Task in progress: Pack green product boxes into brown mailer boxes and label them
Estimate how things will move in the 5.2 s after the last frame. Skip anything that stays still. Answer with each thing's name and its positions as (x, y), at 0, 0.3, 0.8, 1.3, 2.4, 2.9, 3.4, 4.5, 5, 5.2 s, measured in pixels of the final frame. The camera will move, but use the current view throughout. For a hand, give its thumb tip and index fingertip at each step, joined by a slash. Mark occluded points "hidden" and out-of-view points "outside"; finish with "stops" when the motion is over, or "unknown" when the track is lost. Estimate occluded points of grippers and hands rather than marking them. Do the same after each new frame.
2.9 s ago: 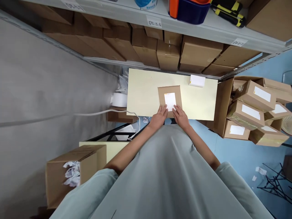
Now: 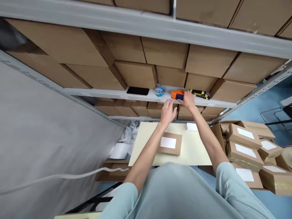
brown mailer box with white label: (169, 144) (169, 144) (169, 144) (169, 144) (169, 144) (169, 144) (169, 144) (173, 143) (173, 140) (174, 139)
orange and blue tape dispenser: (179, 96) (180, 95) (183, 119) (179, 149) (195, 156) (196, 153) (195, 151) (194, 152) (191, 152) (187, 155)
left hand: (175, 108)/(173, 100) (178, 106)/(180, 94) (168, 125)/(167, 116) (168, 151)/(169, 146) (173, 156)/(172, 158) (169, 159)/(168, 161) (169, 154)/(168, 155) (165, 146)/(158, 145) (180, 132)/(172, 130) (181, 135)/(175, 131)
right hand: (178, 99)/(183, 94) (180, 98)/(182, 95) (182, 124)/(183, 121) (179, 156)/(180, 153) (196, 163)/(197, 161) (197, 158)/(198, 158) (195, 155)/(196, 154) (194, 158)/(195, 157) (191, 157)/(191, 156) (189, 159)/(188, 158)

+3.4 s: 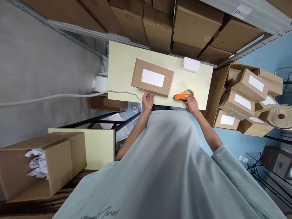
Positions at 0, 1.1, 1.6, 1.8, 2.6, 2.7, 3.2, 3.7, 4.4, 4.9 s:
brown mailer box with white label: (152, 78) (156, 79) (157, 75) (158, 73) (157, 76) (158, 78) (154, 78) (156, 82) (157, 87) (155, 89)
orange and blue tape dispenser: (184, 96) (183, 98) (179, 97) (174, 99) (193, 90) (188, 86) (170, 94) (168, 101) (178, 88) (188, 87)
left hand: (153, 94)/(151, 95) (145, 83)/(136, 80) (169, 69)/(157, 62) (170, 73)/(162, 66) (170, 83)/(165, 74) (170, 86)/(167, 78) (162, 85)/(145, 69) (159, 94)/(148, 73) (156, 101)/(152, 77) (156, 104)/(152, 80)
right hand: (183, 101)/(184, 100) (181, 103)/(182, 102) (178, 102)/(178, 101) (176, 103)/(174, 102) (194, 94)/(193, 94) (190, 90)/(189, 89) (174, 97)/(171, 96) (173, 104)/(169, 101) (180, 92)/(180, 90) (188, 89)/(191, 91)

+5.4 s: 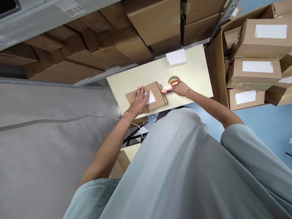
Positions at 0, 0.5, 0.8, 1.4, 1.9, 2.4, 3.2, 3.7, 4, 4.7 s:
brown mailer box with white label: (146, 98) (139, 94) (140, 94) (143, 95) (144, 95) (141, 98) (141, 98) (141, 98) (140, 97) (152, 94)
orange and blue tape dispenser: (171, 85) (165, 100) (165, 100) (180, 82) (166, 88) (154, 59) outside outside stops
left hand: (154, 111)/(149, 91) (145, 86)/(133, 89) (148, 82)/(137, 87) (155, 98)/(136, 89) (156, 96)/(136, 89) (150, 85)/(127, 74) (114, 49)/(83, 22) (148, 111)/(142, 110) (151, 111)/(152, 111) (132, 98)/(139, 94)
right hand: (175, 89)/(173, 87) (171, 103)/(167, 101) (171, 104)/(167, 101) (182, 87)/(182, 83) (166, 93)/(168, 90) (153, 67)/(158, 61) outside (148, 76)/(145, 71) (152, 79)/(148, 77) (170, 81)/(173, 83)

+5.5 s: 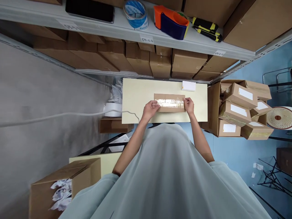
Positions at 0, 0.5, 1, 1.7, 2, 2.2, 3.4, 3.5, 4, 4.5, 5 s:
brown mailer box with white label: (169, 103) (170, 103) (169, 104) (169, 104) (170, 103) (170, 103) (170, 103) (170, 103) (169, 103) (168, 103) (185, 113)
left hand: (159, 106)/(157, 103) (161, 101)/(162, 101) (160, 103)/(158, 101) (167, 112)/(169, 102) (168, 110)/(171, 102) (167, 109)/(170, 100) (167, 111)/(168, 102) (165, 110)/(161, 100) (164, 107)/(153, 102) (163, 105)/(156, 106) (177, 115)/(171, 112)
right hand: (184, 97)/(184, 101) (184, 98)/(184, 101) (181, 99)/(181, 97) (170, 110)/(166, 106) (169, 109)/(167, 104) (168, 108)/(166, 103) (173, 111)/(171, 104) (178, 108)/(179, 100) (181, 109)/(182, 103) (181, 109)/(180, 102) (197, 124)/(197, 116)

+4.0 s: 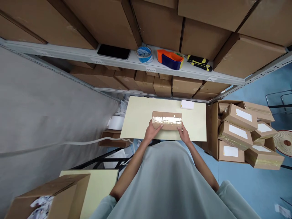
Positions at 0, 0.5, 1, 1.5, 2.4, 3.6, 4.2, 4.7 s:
brown mailer box with white label: (167, 120) (166, 120) (180, 131) (230, 162) (270, 141) hidden hidden hidden
left hand: (162, 124)/(153, 119) (161, 122)/(155, 123) (173, 133)/(168, 129) (218, 157)/(216, 146) (265, 160)/(264, 151) (122, 198)/(124, 198) outside outside
right hand: (178, 127)/(180, 121) (178, 127)/(179, 120) (193, 144)/(194, 135) (242, 184)/(241, 174) (278, 147)/(276, 144) (142, 175)/(144, 161) outside outside

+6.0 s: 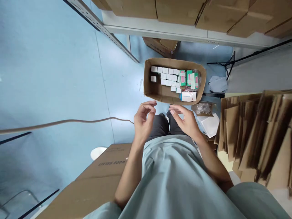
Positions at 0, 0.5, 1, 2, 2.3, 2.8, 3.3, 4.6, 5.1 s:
green and white product box: (153, 78) (153, 78) (153, 78) (155, 91) (160, 98) (173, 111) (201, 203) outside outside
left hand: (155, 107)/(154, 112) (151, 82)/(150, 80) (153, 83)/(148, 78) (149, 90)/(150, 90) (152, 93)/(151, 95) (164, 100)/(164, 103) unknown
right hand: (170, 111)/(167, 107) (162, 84)/(162, 86) (154, 83)/(155, 80) (156, 95)/(157, 89) (161, 105)/(164, 99) (173, 124)/(184, 114) (193, 213)/(202, 213) outside outside

